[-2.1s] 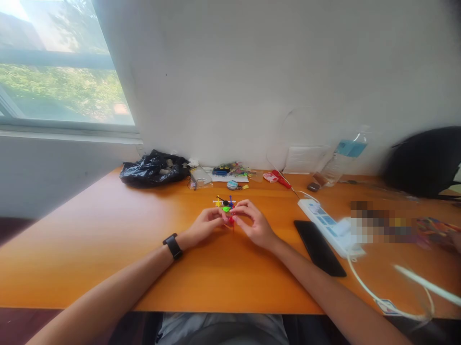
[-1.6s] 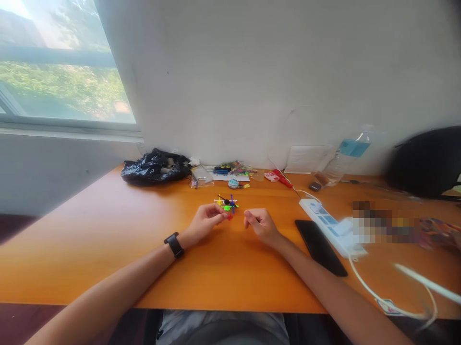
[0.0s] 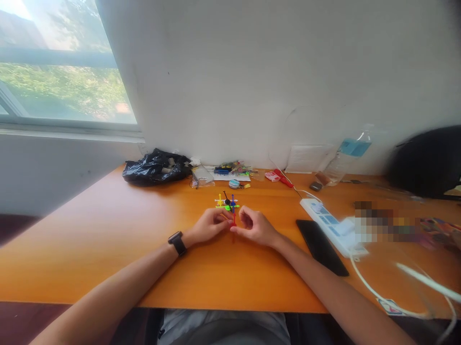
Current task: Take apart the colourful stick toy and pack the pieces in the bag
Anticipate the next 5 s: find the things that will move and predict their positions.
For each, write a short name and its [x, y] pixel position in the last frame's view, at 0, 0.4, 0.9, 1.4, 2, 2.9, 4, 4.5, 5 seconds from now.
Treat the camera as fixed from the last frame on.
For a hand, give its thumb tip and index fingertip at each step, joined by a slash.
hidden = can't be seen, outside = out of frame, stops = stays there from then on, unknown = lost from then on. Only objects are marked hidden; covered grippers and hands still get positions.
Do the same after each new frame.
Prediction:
clear plastic bag: [203, 174] [203, 174] [203, 174] [203, 174] [203, 174] [203, 174] [206, 172] [227, 210] [231, 239]
red toy stick: [233, 226] [229, 228] [233, 215] [239, 217] [238, 219] [240, 218] [250, 206] [254, 205] [256, 207]
green toy stick: [228, 208] [229, 208] [238, 217] [245, 215] [243, 219] [247, 222] hidden hidden [263, 213]
yellow toy stick: [220, 202] [221, 201] [228, 217] [234, 215] [235, 215] [237, 213] [250, 200] stops
blue and black toy sticks: [230, 202] [231, 202] [238, 201] [244, 204] [246, 220] [247, 216] hidden hidden [270, 211]
left hand: [234, 222]/[233, 224] [223, 213]/[226, 213] [233, 224]/[237, 215] [222, 214]/[225, 205] [222, 216]/[233, 212] [212, 211]/[216, 198] [209, 177]/[209, 179] [210, 197]/[207, 190] [235, 239]/[247, 233]
right hand: [232, 229]/[242, 224] [233, 224]/[236, 221] [229, 230]/[229, 201] [237, 222]/[236, 205] [237, 221]/[233, 212] [237, 223]/[237, 211] [254, 210]/[248, 206] [247, 212]/[251, 195] [238, 223]/[236, 225]

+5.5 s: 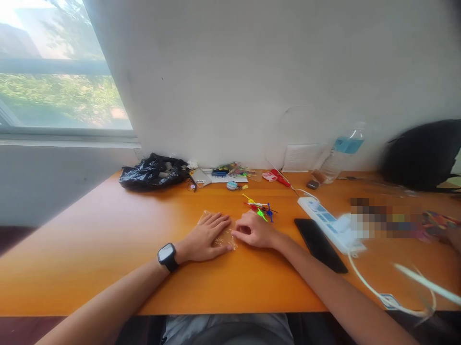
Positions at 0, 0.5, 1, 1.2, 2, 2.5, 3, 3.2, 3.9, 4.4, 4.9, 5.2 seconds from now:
clear plastic bag: [222, 236] [222, 235] [222, 234] [222, 233] [222, 235] [219, 229] [220, 229] [220, 229] [221, 228] [217, 224] [213, 220] [213, 219]
white toy stick: hidden hidden hidden hidden hidden hidden hidden hidden hidden [255, 193] [232, 219] [224, 221]
left hand: [232, 250]/[236, 224] [232, 251]/[230, 220] [229, 249]/[229, 218] [229, 244]/[228, 215] [231, 255]/[236, 221] [225, 246]/[228, 216] [224, 245]/[227, 213] [225, 248]/[227, 213] [227, 246]/[226, 211] [225, 233]/[222, 203] [223, 226]/[219, 199] [223, 223]/[220, 198]
right hand: [233, 233]/[242, 235] [240, 232]/[240, 236] [234, 235]/[227, 231] [229, 248]/[225, 234] [226, 271]/[214, 247] [228, 264]/[213, 241] [230, 243]/[237, 240] [249, 206]/[250, 209] [257, 201]/[255, 203] [263, 192]/[263, 193] [239, 210]/[241, 208] [235, 215]/[236, 215]

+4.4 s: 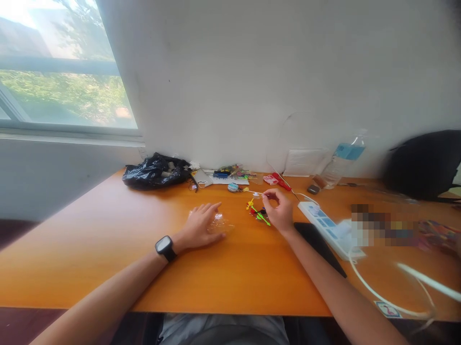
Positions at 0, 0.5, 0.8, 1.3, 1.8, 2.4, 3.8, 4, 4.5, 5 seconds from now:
yellow toy stick: [250, 204] [250, 204] [250, 204] [250, 204] [252, 204] [251, 203] hidden [243, 212] [234, 225] [235, 220]
white toy stick: [256, 196] [233, 220] [225, 221] [218, 225] hidden hidden hidden hidden hidden hidden
left hand: [226, 234]/[223, 204] [224, 226]/[221, 199] [224, 224]/[222, 199] [218, 227]/[225, 203] [217, 226]/[219, 202] [219, 227]/[222, 203] [221, 229]/[224, 207] stops
right hand: [264, 195]/[264, 196] [240, 211]/[242, 209] [236, 216]/[237, 216] [230, 227]/[225, 225] [251, 205]/[247, 203] [246, 209]/[245, 203] unknown

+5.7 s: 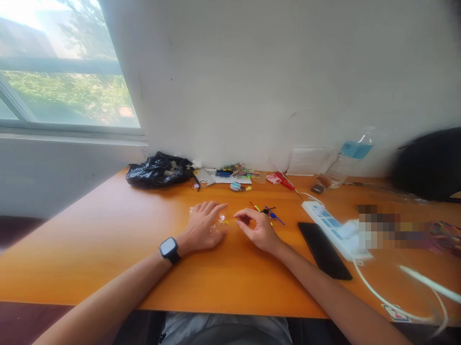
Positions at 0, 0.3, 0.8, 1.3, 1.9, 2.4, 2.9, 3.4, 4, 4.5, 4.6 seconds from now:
clear plastic bag: [218, 223] [219, 224] [219, 227] [219, 226] [229, 231] [228, 228] [227, 218] [229, 218] [235, 205] [239, 218] [238, 217]
yellow toy stick: [225, 222] [224, 224] [222, 230] [221, 229] [228, 236] [225, 229] [228, 218] [225, 223] [229, 213] [235, 226] [233, 226]
white toy stick: hidden hidden hidden hidden [227, 248] [231, 233] [234, 221] [231, 227] [235, 219] [241, 231] [239, 232]
left hand: [224, 229]/[228, 207] [223, 229]/[229, 207] [227, 232]/[230, 210] [227, 231]/[230, 208] [231, 244]/[237, 222] [232, 236]/[233, 221] [229, 230]/[227, 217] [223, 214]/[222, 217] [226, 220]/[225, 217] [229, 236]/[226, 236] [229, 236]/[229, 231]
right hand: [237, 220]/[235, 221] [236, 220]/[236, 221] [231, 230]/[229, 228] [229, 235]/[226, 228] [245, 216]/[241, 221] [235, 223]/[235, 216] [238, 217]/[238, 220] [237, 220]/[238, 221] [240, 214]/[239, 217] stops

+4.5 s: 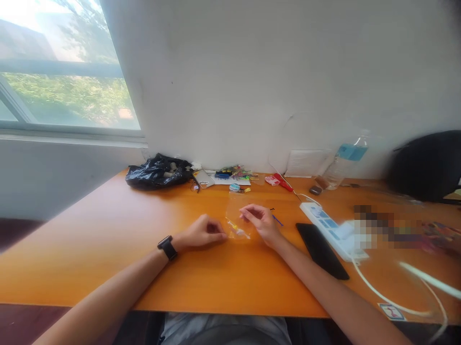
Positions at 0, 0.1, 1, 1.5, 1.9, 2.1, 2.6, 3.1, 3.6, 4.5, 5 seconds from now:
clear plastic bag: [238, 218] [237, 217] [235, 226] [233, 229] [226, 224] [226, 224] [226, 225] [226, 228] [220, 232] [224, 226] [226, 224]
red toy stick: hidden hidden hidden [255, 212] [255, 212] [254, 212] [252, 215] [253, 196] [236, 206] [244, 203] [241, 208]
green toy stick: [261, 214] [261, 214] [261, 214] [261, 214] [262, 216] [261, 215] [257, 216] [252, 204] [239, 215] [250, 208] [248, 214]
yellow toy stick: [234, 227] [232, 227] [221, 233] [216, 233] [211, 230] [211, 231] [211, 231] [210, 233] [208, 233] [209, 230] [210, 228]
white toy stick: [240, 232] [238, 233] [221, 241] [214, 241] [210, 238] [209, 239] [209, 238] [207, 240] [207, 240] [208, 237] [209, 236]
left hand: [229, 237]/[225, 237] [229, 236]/[228, 232] [228, 220]/[227, 225] [226, 224]/[226, 222] [219, 209]/[213, 222] [219, 208]/[212, 223] [219, 208]/[213, 223] [220, 210]/[213, 223] [221, 212]/[218, 218] [219, 209]/[216, 216] [218, 208]/[216, 214]
right hand: [242, 211]/[241, 214] [240, 213]/[239, 217] [249, 203]/[249, 203] [257, 203]/[257, 203] [260, 212]/[267, 217] [260, 217]/[268, 220] [261, 218]/[263, 221] [253, 205]/[255, 208] [238, 216]/[236, 221] [254, 206]/[254, 211] [252, 208]/[253, 214]

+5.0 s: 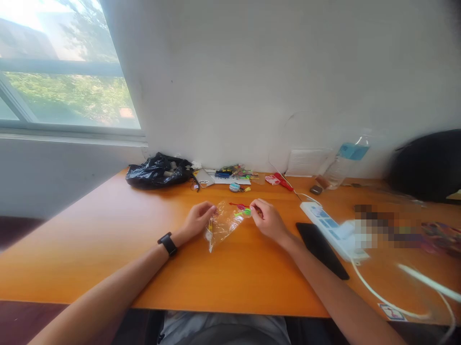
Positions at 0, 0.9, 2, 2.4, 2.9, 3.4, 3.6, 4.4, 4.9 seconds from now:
clear plastic bag: [225, 223] [226, 222] [225, 230] [226, 232] [227, 234] stops
red toy stick: [241, 207] [239, 210] [241, 215] [241, 218] [240, 219] [238, 222] [235, 224] [231, 229] [228, 227]
green toy stick: [246, 213] [246, 216] [249, 219] [248, 220] [248, 223] [246, 225] [243, 227] [250, 239] [251, 249]
yellow toy stick: [210, 227] [211, 227] [211, 233] [211, 234] [212, 236] [212, 238] stops
white toy stick: [209, 235] [210, 235] [209, 242] [209, 243] [210, 245] [210, 246] stops
left hand: [218, 207]/[216, 213] [219, 206]/[217, 211] [222, 214]/[223, 215] [224, 216]/[224, 218] [225, 218]/[223, 221] stops
right hand: [252, 208]/[253, 214] [249, 210]/[252, 217] [246, 208]/[251, 213] [244, 209]/[250, 214] [244, 208]/[250, 217] [240, 211]/[248, 221] [238, 214]/[244, 223] [238, 219]/[237, 222] [236, 219]/[237, 223]

